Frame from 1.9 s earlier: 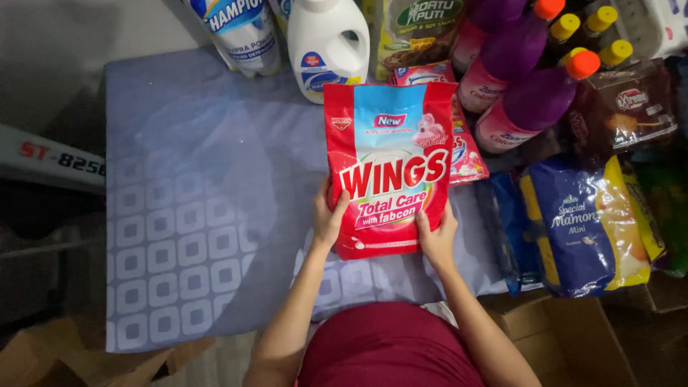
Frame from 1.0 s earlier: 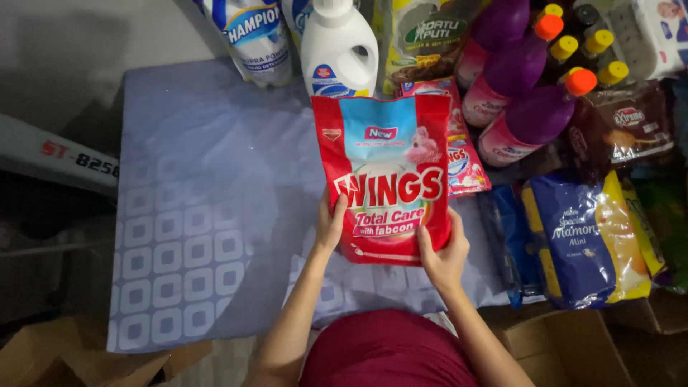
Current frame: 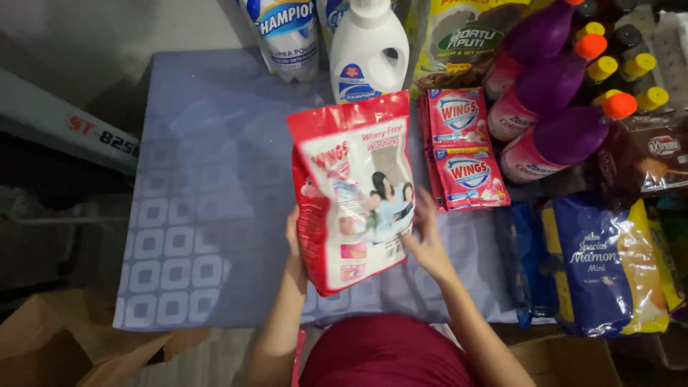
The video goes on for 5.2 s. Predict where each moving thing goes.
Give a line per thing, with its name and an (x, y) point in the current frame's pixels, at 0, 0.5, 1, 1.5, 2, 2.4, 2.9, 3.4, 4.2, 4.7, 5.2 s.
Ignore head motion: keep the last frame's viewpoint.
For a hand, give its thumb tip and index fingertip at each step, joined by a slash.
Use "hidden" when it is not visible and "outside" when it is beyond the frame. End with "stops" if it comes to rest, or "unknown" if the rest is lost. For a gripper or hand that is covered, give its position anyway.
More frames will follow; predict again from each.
red Wings detergent bag: (355, 193) (379, 185) (412, 173) (409, 173) (400, 175) (399, 175) (402, 158) (376, 185) (301, 173) (324, 156) (303, 57)
left hand: (298, 203)/(325, 191) (352, 219)/(331, 188) (371, 192)/(356, 181) (362, 192)/(359, 193) (345, 197)/(349, 207) (338, 194)/(345, 213) (383, 244)/(367, 213) (388, 242)/(333, 191) (278, 204)/(280, 200) (303, 205)/(264, 183) (259, 120)/(217, 91)
right hand: (399, 234)/(418, 191) (399, 237)/(435, 200) (421, 223)/(445, 200) (420, 223)/(442, 199) (419, 226)/(449, 197) (418, 231)/(431, 206) (415, 232)/(454, 209) (389, 284)/(388, 247) (340, 202)/(351, 151) (335, 195)/(355, 156) (291, 109)/(308, 71)

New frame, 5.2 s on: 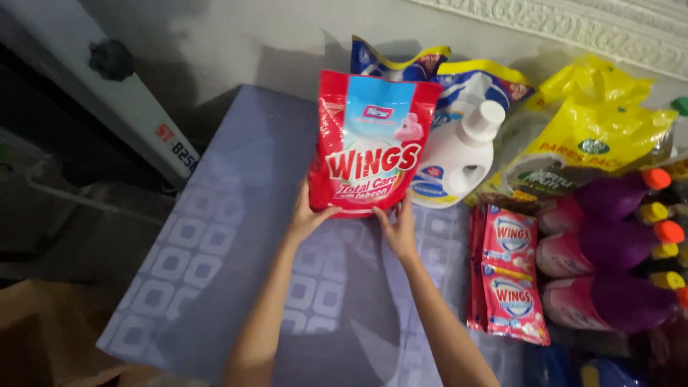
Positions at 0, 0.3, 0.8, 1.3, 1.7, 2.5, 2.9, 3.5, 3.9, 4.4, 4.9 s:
red Wings detergent bag: (371, 147) (371, 127) (378, 123) (362, 116) (362, 116) (362, 116) hidden hidden hidden hidden hidden
left hand: (340, 207)/(311, 167) (337, 184)/(312, 143) (342, 177)/(318, 137) (337, 185)/(304, 161) (400, 324)/(386, 291) outside outside outside outside outside outside
right hand: (373, 207)/(402, 180) (391, 231)/(407, 210) (391, 234)/(418, 204) (393, 241)/(420, 210) (443, 352)/(446, 320) outside outside outside outside outside outside

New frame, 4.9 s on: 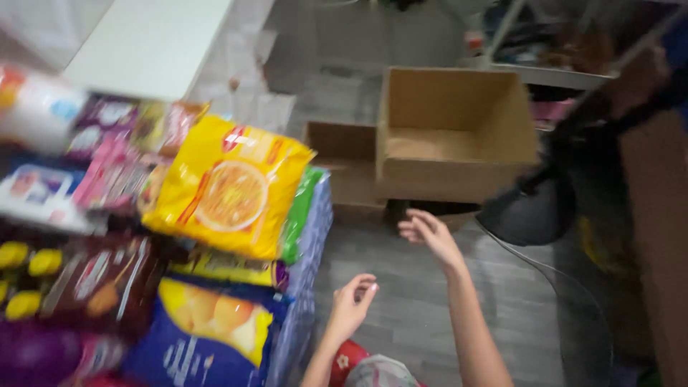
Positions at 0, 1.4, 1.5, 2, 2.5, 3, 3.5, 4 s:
left hand: (374, 289)/(373, 281) outside/(331, 380) outside outside outside outside outside outside
right hand: (416, 220)/(408, 212) (334, 363)/(331, 359) (344, 373)/(341, 366) outside outside outside outside outside

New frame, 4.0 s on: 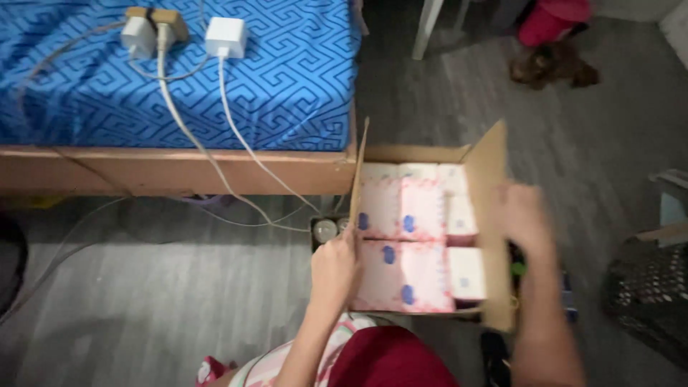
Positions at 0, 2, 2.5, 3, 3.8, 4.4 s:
cardboard box of tissue packs: (421, 236) outside outside outside outside outside
left hand: (357, 237)/(354, 238) outside outside outside outside outside
right hand: (499, 191)/(503, 199) (142, 321)/(156, 296) outside outside outside outside

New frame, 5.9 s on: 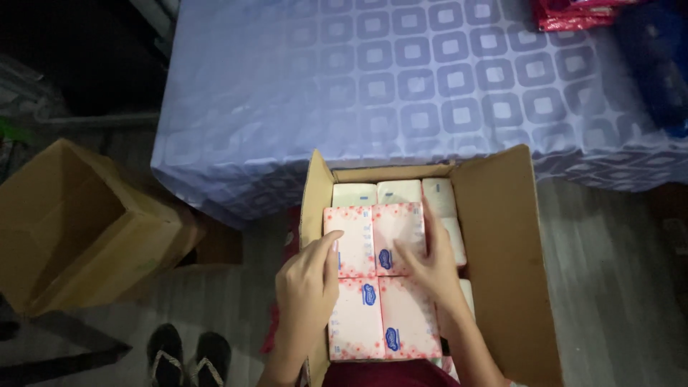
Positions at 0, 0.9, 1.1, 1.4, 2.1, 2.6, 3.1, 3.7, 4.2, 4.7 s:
pink floral tissue pack: (399, 238) (416, 234) (425, 248) (423, 246) (431, 248) (460, 256) (430, 244) (409, 242) (466, 242) (606, 192)
left hand: (333, 247)/(336, 233) (350, 246)/(346, 222) (398, 272)/(377, 207) (411, 282)/(374, 200) (401, 281)/(388, 218) (417, 283)/(423, 246) (403, 275)/(388, 214) (400, 265)/(363, 200) (453, 309)/(424, 212) (523, 271)/(539, 178)
right hand: (394, 250)/(420, 203) (433, 250)/(472, 211) (456, 256)/(491, 207) (455, 263)/(465, 219) (455, 265)/(464, 226) (473, 261)/(427, 247) (480, 258)/(462, 226) (426, 313)/(461, 234) (438, 304)/(536, 231) (580, 266)/(686, 193)

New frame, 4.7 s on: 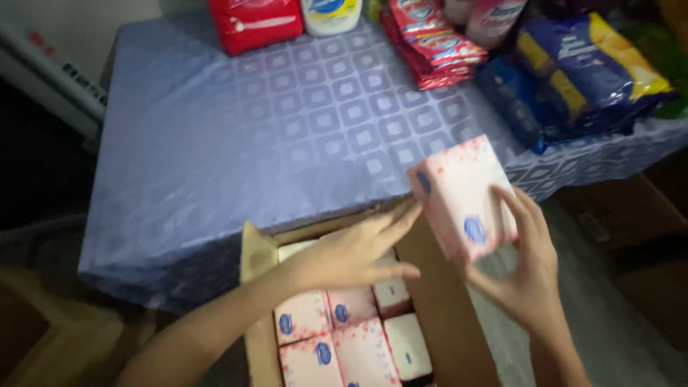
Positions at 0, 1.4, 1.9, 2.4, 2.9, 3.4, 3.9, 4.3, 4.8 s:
pink floral tissue pack: (466, 200) (472, 97) stops
pink floral tissue pack: (301, 312) (301, 312) (301, 312) (293, 299) (323, 271) (340, 246) (383, 245) (380, 234) (349, 233)
left hand: (415, 276)/(413, 199) (374, 248)/(382, 226) (306, 253)/(310, 241) (291, 242)/(290, 224) (314, 262)/(274, 209) (333, 270)/(304, 219) (345, 292)/(336, 227) (353, 295)/(344, 228) (348, 281)/(313, 213)
right hand: (458, 261)/(497, 189) (459, 201)/(462, 170) (349, 287)/(323, 261) (298, 289)/(295, 261) (329, 266)/(316, 232) (362, 288)/(373, 197) (400, 257)/(394, 222) (417, 231)/(391, 228) (368, 277)/(382, 196)

